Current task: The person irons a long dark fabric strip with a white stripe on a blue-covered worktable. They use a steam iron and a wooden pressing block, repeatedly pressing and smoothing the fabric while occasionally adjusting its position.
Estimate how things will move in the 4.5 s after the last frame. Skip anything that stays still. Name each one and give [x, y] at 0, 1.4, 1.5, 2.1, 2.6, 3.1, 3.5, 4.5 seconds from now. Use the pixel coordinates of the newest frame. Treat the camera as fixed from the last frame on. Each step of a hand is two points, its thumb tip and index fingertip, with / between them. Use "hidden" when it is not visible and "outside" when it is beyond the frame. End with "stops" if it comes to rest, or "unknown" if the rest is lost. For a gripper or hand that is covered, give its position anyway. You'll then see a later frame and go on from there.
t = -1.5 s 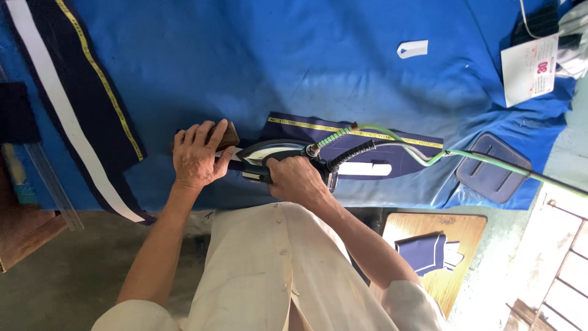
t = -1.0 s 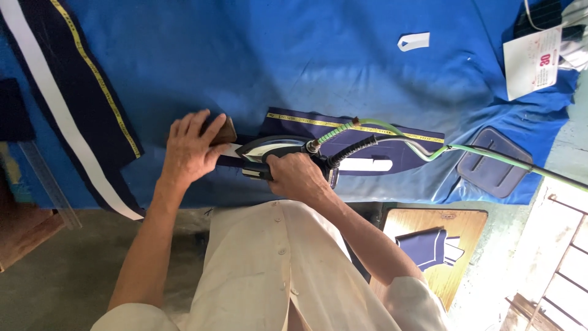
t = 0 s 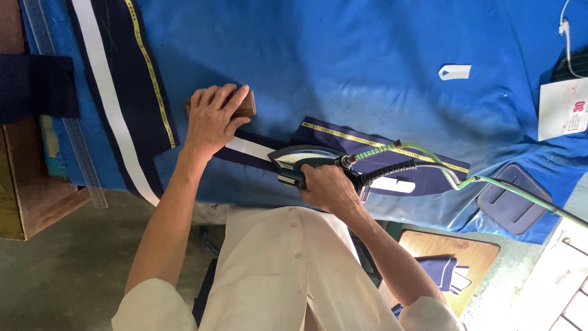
steam iron: [319, 168] [370, 177] [366, 176] [361, 180] [361, 184] [368, 185] stops
wooden pressing block: [221, 104] [291, 160] [282, 144] [303, 139] [303, 139] [304, 134] [311, 126] [310, 126]
left hand: [250, 111]/[249, 87] [308, 177]/[323, 160] [304, 153]/[312, 134] [304, 167]/[308, 157] [235, 196]/[235, 188] [325, 152]/[335, 129] [338, 147]/[348, 121] [336, 142]/[346, 118]
right hand: [303, 193]/[307, 183] [357, 189]/[361, 179] [353, 195]/[359, 187] [353, 207]/[360, 196] stops

